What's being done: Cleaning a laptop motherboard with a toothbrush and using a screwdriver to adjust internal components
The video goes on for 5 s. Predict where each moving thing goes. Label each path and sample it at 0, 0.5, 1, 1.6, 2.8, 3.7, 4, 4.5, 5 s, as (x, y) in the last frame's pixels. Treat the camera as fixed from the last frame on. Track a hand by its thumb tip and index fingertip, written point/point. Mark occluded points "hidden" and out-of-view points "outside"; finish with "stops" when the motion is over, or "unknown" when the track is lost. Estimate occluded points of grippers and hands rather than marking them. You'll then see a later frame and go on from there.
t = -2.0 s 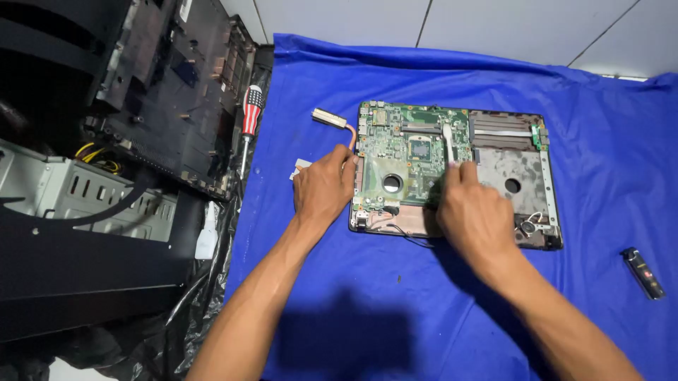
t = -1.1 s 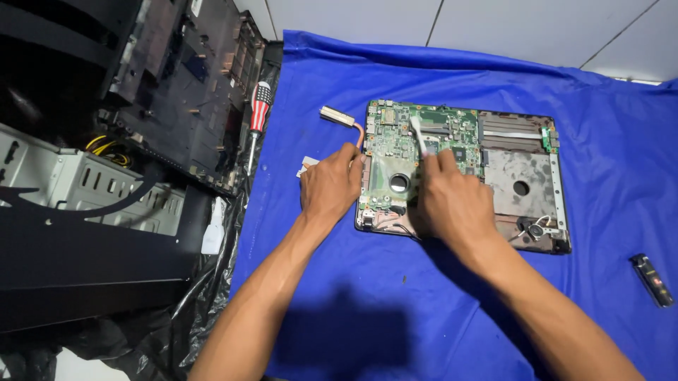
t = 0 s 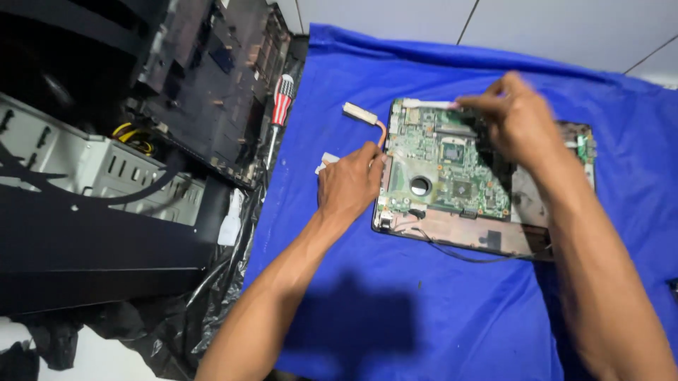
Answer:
white and pink toothbrush: (443, 105) (427, 133) (416, 153) (497, 163) (508, 199) (520, 186) (529, 183) (532, 182) (512, 190)
right hand: (489, 117)/(463, 105) (434, 178)/(431, 157) (451, 195)/(429, 173) (541, 169)/(521, 159) (547, 166)/(567, 192) (566, 164)/(578, 188) (581, 164)/(590, 189) (585, 161)/(595, 187) (549, 173)/(562, 195)

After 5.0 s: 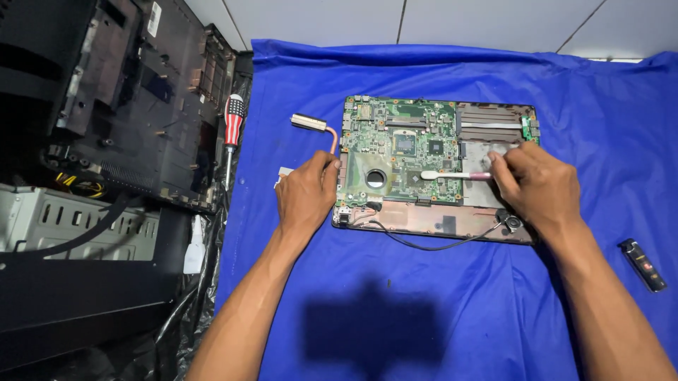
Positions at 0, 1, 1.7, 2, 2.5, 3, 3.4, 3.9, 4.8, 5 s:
white and pink toothbrush: (464, 176) (468, 153) (592, 99) (537, 127) (538, 136) (532, 191) (534, 190) (532, 185) (544, 170) (513, 196)
thin black cable: (430, 249) (430, 249) (430, 249) (446, 253) (457, 207) (410, 221) (415, 214) (490, 190) (476, 199) (487, 178)
left hand: (334, 165)/(333, 164) (335, 165)/(333, 165) (335, 164)/(338, 154) (434, 251)/(426, 224) (441, 204)/(428, 204) (499, 223)/(497, 212) (503, 203)/(498, 197) (505, 186)/(502, 186) (493, 199)/(487, 192) (483, 196)/(480, 183)
right hand: (494, 154)/(510, 174) (480, 160)/(493, 154) (615, 126)/(603, 127) (543, 144)/(565, 158) (541, 156)/(556, 158) (546, 208)/(554, 208) (541, 213)/(541, 204) (540, 203)/(539, 198) (532, 203)/(530, 197) (521, 216)/(519, 203)

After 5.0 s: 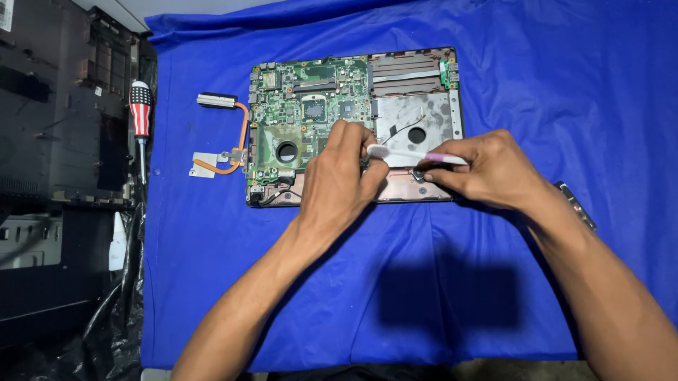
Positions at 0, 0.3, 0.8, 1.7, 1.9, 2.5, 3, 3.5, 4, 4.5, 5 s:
white and pink toothbrush: (420, 156) (415, 167) (456, 136) (400, 174) (405, 179) (419, 173) (436, 173) (443, 169) (442, 173) (440, 173) (447, 150)
thin black cable: (383, 140) (388, 150) (288, 186) (391, 170) (393, 169) (297, 195) (308, 197) (317, 199) stops
left hand: (375, 160)/(368, 147) (386, 173)/(376, 153) (388, 175)/(386, 165) (375, 184)/(371, 168) (375, 191)/(374, 173) (381, 182)/(397, 170) (410, 189)/(408, 167) (420, 185)/(410, 169) (414, 183)/(408, 169) stops
right hand: (429, 176)/(426, 162) (435, 180)/(436, 175) (488, 161)/(487, 159) (425, 192)/(421, 177) (434, 195)/(429, 181) (429, 186)/(428, 173) (442, 182)/(436, 161) (455, 174)/(449, 166) (457, 178)/(453, 166) (449, 172)/(459, 167) (454, 170)/(455, 160)

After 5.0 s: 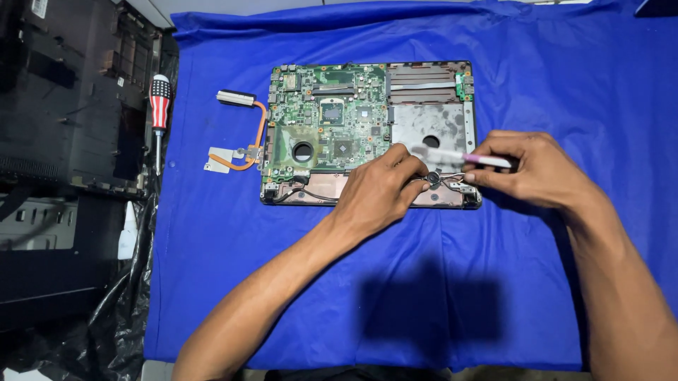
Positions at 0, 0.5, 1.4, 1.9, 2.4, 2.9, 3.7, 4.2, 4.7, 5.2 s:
white and pink toothbrush: (461, 158) (452, 160) (429, 131) (379, 152) (382, 163) (378, 121) (363, 106) (363, 134) (357, 163) (343, 158)
copper heat pipe with heatsink: (262, 129) (262, 129) (262, 129) (262, 129) (258, 131) (238, 128) (296, 136) (287, 155) (297, 180) (288, 179)
thin black cable: (331, 199) (335, 199) (357, 198) stops
left hand: (426, 184)/(423, 173) (427, 185)/(422, 177) (253, 141)/(255, 136) (253, 152)/(259, 143) (248, 165)/(242, 153) (250, 164)/(228, 155) (281, 157)/(267, 169) (288, 171)/(275, 159) (282, 183)/(278, 196) (271, 181)/(271, 190)
right hand: (467, 177)/(468, 168) (461, 179)/(463, 167) (468, 142)/(454, 129) (419, 147)/(392, 141) (422, 160)/(397, 153) (413, 121)/(392, 115) (392, 117)/(383, 106) (390, 139)/(381, 128) (382, 161)/(371, 154) (373, 161)/(362, 151)

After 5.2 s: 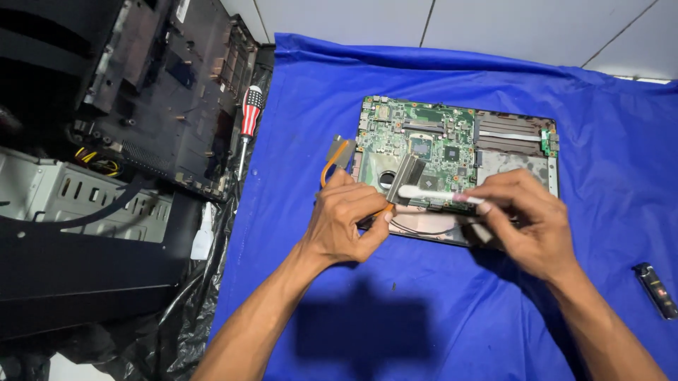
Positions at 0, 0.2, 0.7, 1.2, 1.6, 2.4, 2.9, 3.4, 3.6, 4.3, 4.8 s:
white and pink toothbrush: (447, 196) (438, 202) (441, 186) (429, 200) (443, 196) (455, 186) (453, 186) (466, 178) (486, 163) (475, 180) (480, 176)
left hand: (385, 210)/(381, 218) (382, 206)/(376, 217) (380, 204)/(374, 214) (394, 207)/(375, 220) (381, 204)/(371, 215) (388, 210)/(375, 223) (391, 210)/(378, 225) (391, 208)/(383, 218) (391, 205)/(390, 207) (377, 198)/(388, 203) (389, 196)/(385, 203)
right hand: (479, 203)/(470, 192) (474, 210)/(462, 199) (476, 200)/(463, 186) (465, 209)/(451, 197) (490, 203)/(469, 193) (501, 197)/(483, 189) (500, 198)/(483, 191) (514, 189)/(497, 183) (527, 181)/(509, 168) (518, 191)/(503, 187) (521, 191)/(511, 183)

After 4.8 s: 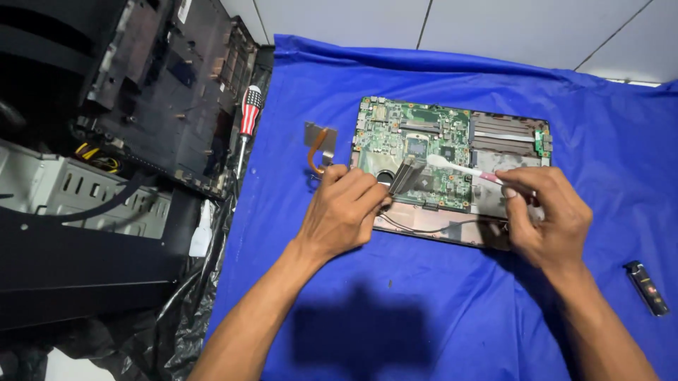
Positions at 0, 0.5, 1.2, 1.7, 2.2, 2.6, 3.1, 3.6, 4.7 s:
white and pink toothbrush: (475, 173) (437, 194) (443, 189) (456, 180) (507, 236) (460, 227) (448, 168) (413, 189) (464, 173)
copper heat pipe with heatsink: (385, 194) (384, 196) (376, 199) (386, 203) (371, 195) (384, 186) (378, 184) (380, 185) (385, 197)
left hand: (385, 192)/(382, 199) (388, 200)/(372, 213) (389, 197)/(363, 217) (395, 199)/(373, 220) (430, 245)/(415, 246) (404, 206)/(395, 162) (377, 194)/(384, 170) (376, 195)/(390, 180) (376, 201)/(409, 188)
right hand: (515, 187)/(505, 179) (474, 200)/(460, 194) (477, 199)/(468, 188) (490, 189)/(479, 180) (444, 226)/(443, 222) (426, 223)/(426, 211) (472, 191)/(465, 174) (455, 218)/(438, 201) (494, 184)/(484, 176)

